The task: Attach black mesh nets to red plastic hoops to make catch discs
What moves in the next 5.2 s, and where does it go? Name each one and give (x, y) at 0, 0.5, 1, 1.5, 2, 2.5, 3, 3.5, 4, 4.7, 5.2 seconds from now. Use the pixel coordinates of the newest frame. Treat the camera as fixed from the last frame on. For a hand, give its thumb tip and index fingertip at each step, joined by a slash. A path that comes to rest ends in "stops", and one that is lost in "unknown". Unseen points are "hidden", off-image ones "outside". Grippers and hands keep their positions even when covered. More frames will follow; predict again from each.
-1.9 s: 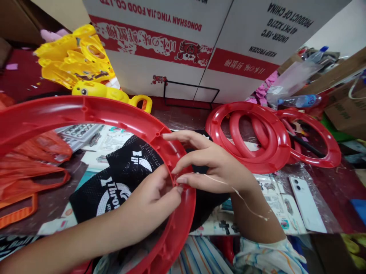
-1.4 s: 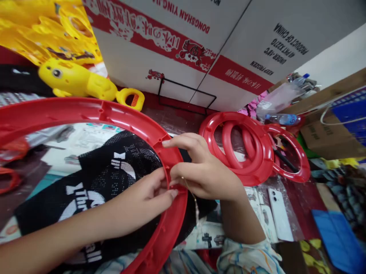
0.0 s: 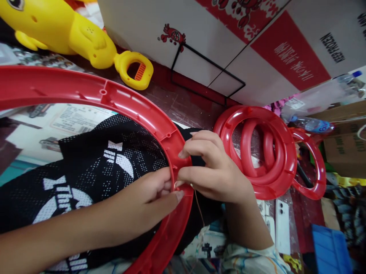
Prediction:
red plastic hoop: (80, 179) (78, 184) (59, 184) (22, 158) (25, 153) (34, 154) (46, 161) (40, 165) (41, 167) (19, 185) (18, 179)
thin wire light string: (196, 199) (187, 209) (181, 196) (183, 202) (187, 187) (200, 183) (200, 180) (202, 200) (200, 206) (205, 194) (197, 186)
left hand: (186, 187)/(184, 195) (184, 186)/(184, 189) (176, 178)/(177, 175) (168, 171)/(164, 168) (168, 174)/(164, 172) (165, 174)/(164, 174) (170, 179)/(172, 174) (170, 181)/(166, 180) (171, 182)/(171, 179) (172, 183)/(174, 181) (176, 159)/(178, 153)
right hand: (180, 171)/(180, 176) (177, 172)/(180, 180) (195, 173)/(192, 172) (156, 207)/(156, 175) (153, 210)/(156, 180) (155, 203)/(157, 178) (175, 171)/(185, 158) (168, 166)/(167, 172) (169, 168)/(164, 170) (160, 155)/(160, 154) (156, 149)/(158, 145)

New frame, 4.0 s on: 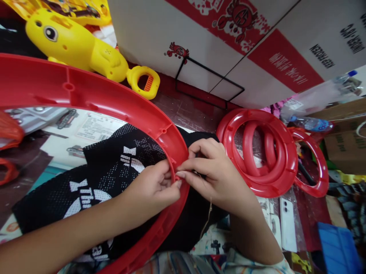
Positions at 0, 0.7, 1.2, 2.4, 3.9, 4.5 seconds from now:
red plastic hoop: (80, 171) (64, 187) (68, 181) (72, 184) (79, 187) (75, 202)
thin wire light string: (210, 202) (214, 191) (207, 184) (218, 174) (224, 193) (207, 170)
left hand: (182, 182)/(182, 179) (182, 183)/(184, 182) (186, 161)/(187, 156) (185, 173)/(179, 152) (180, 177)/(181, 176) (186, 188)/(188, 184)
right hand: (180, 170)/(176, 172) (174, 159)/(174, 157) (171, 153)/(172, 149) (174, 161)/(174, 159) (177, 167)/(179, 168) (186, 167)/(183, 168)

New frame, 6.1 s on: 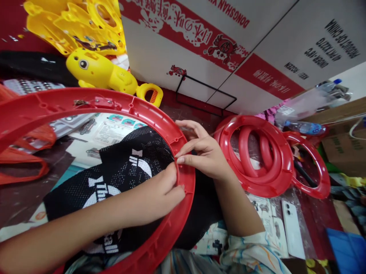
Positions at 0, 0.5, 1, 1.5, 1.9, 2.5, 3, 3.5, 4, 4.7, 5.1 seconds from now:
red plastic hoop: (89, 185) (86, 191) (87, 192) (89, 187) (90, 186) (83, 187) (82, 189) (90, 185) (90, 185) (100, 190) (95, 188)
thin wire light string: (180, 158) (198, 135) (184, 122) (198, 117) (199, 133) (214, 166) (208, 172) (176, 168) (179, 164) (183, 141) (186, 134)
left hand: (185, 180)/(191, 171) (184, 168)/(183, 152) (182, 188)/(187, 171) (186, 164)/(183, 159) (181, 172)/(184, 164) (180, 171)/(180, 166) (178, 172)/(180, 168) (188, 172)/(186, 162) (191, 166)/(187, 164) (192, 184)/(188, 182) (188, 170)/(183, 158)
right hand: (175, 160)/(177, 157) (172, 157)/(173, 154) (170, 160)/(174, 161) (170, 153)/(173, 155) (174, 168)/(171, 163) (181, 168)/(175, 170) (175, 165)/(169, 167) (176, 162)/(177, 163) (184, 160)/(181, 162) (176, 162)/(178, 164) (170, 159)/(174, 159)

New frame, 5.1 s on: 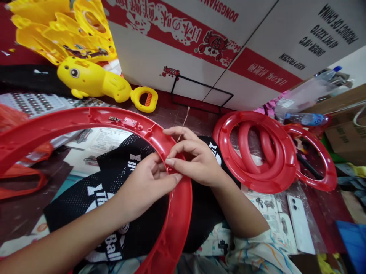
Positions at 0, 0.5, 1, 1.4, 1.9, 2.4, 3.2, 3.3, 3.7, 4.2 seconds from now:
red plastic hoop: (89, 198) (90, 190) (93, 192) (82, 194) (85, 197) (81, 196) (86, 203) (86, 204) (83, 202) (81, 204)
thin wire light string: (180, 135) (180, 148) (173, 173) (167, 177) (168, 174) (166, 168) (170, 171) stops
left hand: (185, 172)/(180, 160) (179, 200)/(177, 199) (189, 196)/(188, 181) (176, 193)/(174, 176) (178, 199)/(178, 184) (181, 175)/(177, 162) (179, 193)/(180, 181) (181, 195)/(181, 181) (182, 192)/(184, 177) (182, 190)/(180, 179)
right hand: (165, 163)/(169, 162) (171, 176)/(172, 176) (174, 171)/(179, 174) (168, 176)/(171, 174) (166, 172)/(169, 172) (165, 167)/(168, 166) (168, 166)/(169, 166) (167, 164)/(169, 164) (168, 161)/(171, 161) (174, 159)/(173, 160)

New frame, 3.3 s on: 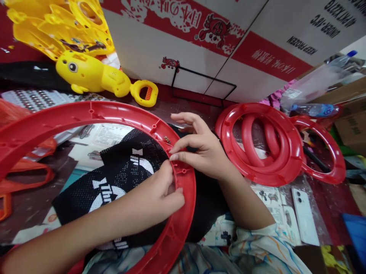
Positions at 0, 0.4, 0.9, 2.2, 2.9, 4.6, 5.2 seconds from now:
red plastic hoop: (91, 194) (90, 192) (89, 195) (74, 187) outside (141, 179) (180, 168)
thin wire light string: (172, 162) (171, 160) (173, 162) (159, 158) hidden hidden hidden
black mesh net with white logo: (109, 204) (109, 204) (109, 204) (109, 204) (139, 246) outside (235, 206)
left hand: (184, 187)/(185, 174) (185, 185)/(187, 170) (185, 183)/(183, 172) (174, 165)/(167, 147) (59, 174)/(39, 163) (126, 146)/(113, 144) (201, 163)/(211, 150)
right hand: (169, 156)/(171, 156) (170, 154)/(173, 153) (176, 151)/(175, 152) (178, 156)/(163, 152) (172, 216)/(171, 214) outside (233, 177)/(225, 183)

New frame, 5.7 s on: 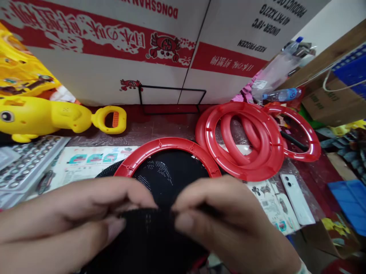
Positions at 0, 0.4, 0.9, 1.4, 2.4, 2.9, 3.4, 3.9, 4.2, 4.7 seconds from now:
red plastic hoop: (167, 190) (167, 190) (167, 190) (167, 190) (154, 195) stops
black mesh net with white logo: (149, 240) (172, 195) (159, 193) (165, 185) (169, 185) stops
right hand: (168, 201)/(166, 204) (172, 148)/(171, 151) (160, 168)/(159, 168) (169, 147)/(167, 146) (174, 147)/(166, 145) (172, 148)/(167, 147) (176, 143)/(174, 144) (181, 145)/(173, 144) stops

